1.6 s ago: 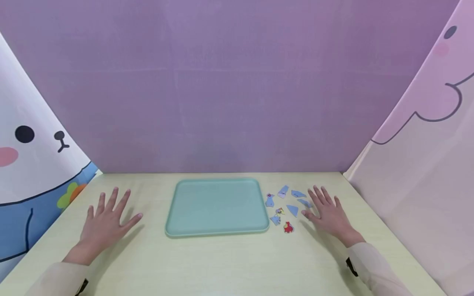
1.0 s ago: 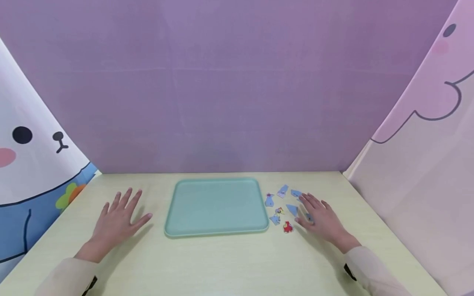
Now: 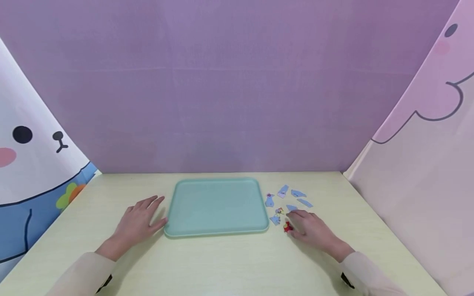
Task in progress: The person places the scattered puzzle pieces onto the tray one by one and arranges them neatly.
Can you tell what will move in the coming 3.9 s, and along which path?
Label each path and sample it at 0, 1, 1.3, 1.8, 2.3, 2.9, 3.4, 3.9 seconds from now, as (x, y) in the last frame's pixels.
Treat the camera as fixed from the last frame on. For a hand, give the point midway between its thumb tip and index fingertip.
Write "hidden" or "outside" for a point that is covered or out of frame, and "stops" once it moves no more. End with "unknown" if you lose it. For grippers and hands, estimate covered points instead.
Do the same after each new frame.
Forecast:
red puzzle piece: (287, 227) (288, 228) (288, 228) (287, 229) (287, 228) (287, 226) (279, 218) (266, 214)
left hand: (162, 209) (172, 216) stops
right hand: (288, 224) (286, 231) (286, 232) (285, 230) (286, 231) (285, 228) (277, 221) (264, 217)

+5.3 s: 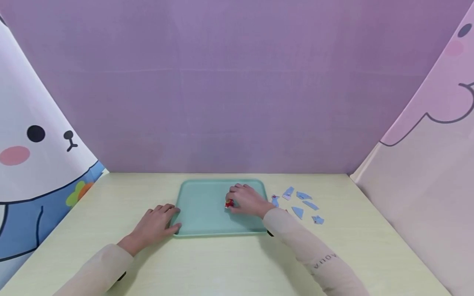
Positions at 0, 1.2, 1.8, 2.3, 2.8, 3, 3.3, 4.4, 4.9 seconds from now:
red puzzle piece: (230, 204) (209, 191) (202, 189) (197, 188) stops
right hand: (227, 207) (207, 195) (199, 191) (194, 190) (192, 191) (192, 190) (194, 190) (209, 195) (220, 200)

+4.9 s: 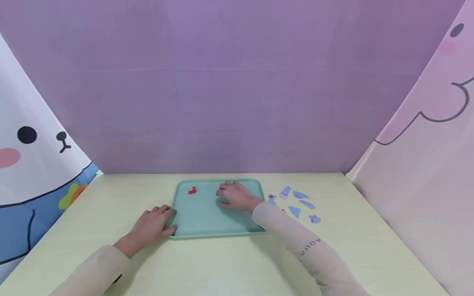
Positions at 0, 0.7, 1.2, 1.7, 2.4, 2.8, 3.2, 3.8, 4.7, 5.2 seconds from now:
blue puzzle piece with red tip: (272, 200) (272, 200) (272, 200) (272, 200) (271, 201) (271, 202) (271, 202) (271, 202) (271, 198) (261, 198)
right hand: (217, 200) (237, 202) (253, 198) (264, 197) (269, 202) (269, 202) (269, 202) (269, 203) (268, 198) (258, 198)

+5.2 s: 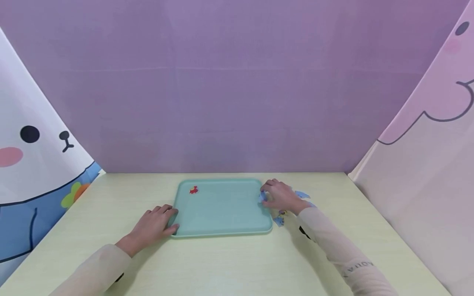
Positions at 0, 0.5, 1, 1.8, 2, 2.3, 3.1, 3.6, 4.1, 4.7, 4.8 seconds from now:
blue puzzle piece with red tip: (263, 198) (248, 199) (234, 198) (219, 194) (216, 193) (214, 192) stops
right hand: (260, 197) (245, 199) (232, 199) (217, 196) (214, 195) (212, 194) (209, 193) (208, 192) (213, 192) (221, 195) (223, 196)

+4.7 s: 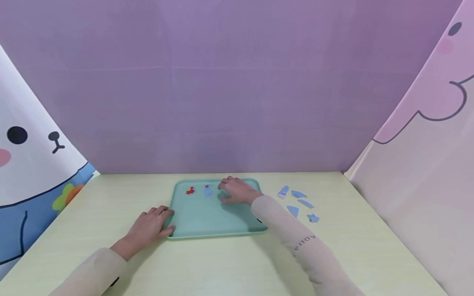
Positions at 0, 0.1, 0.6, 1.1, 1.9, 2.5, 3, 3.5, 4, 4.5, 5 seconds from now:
right hand: (218, 196) (220, 197) (232, 202) (247, 207) (269, 212) (276, 217) stops

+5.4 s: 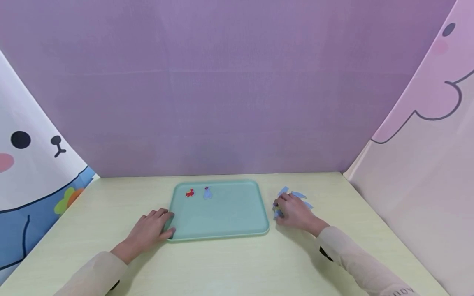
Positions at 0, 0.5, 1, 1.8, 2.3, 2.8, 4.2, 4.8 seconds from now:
blue and yellow puzzle piece: (278, 212) (269, 208) (253, 207) (232, 198) (227, 195) (225, 192) stops
right hand: (275, 212) (265, 208) (249, 206) (230, 198) (224, 194) (221, 193) stops

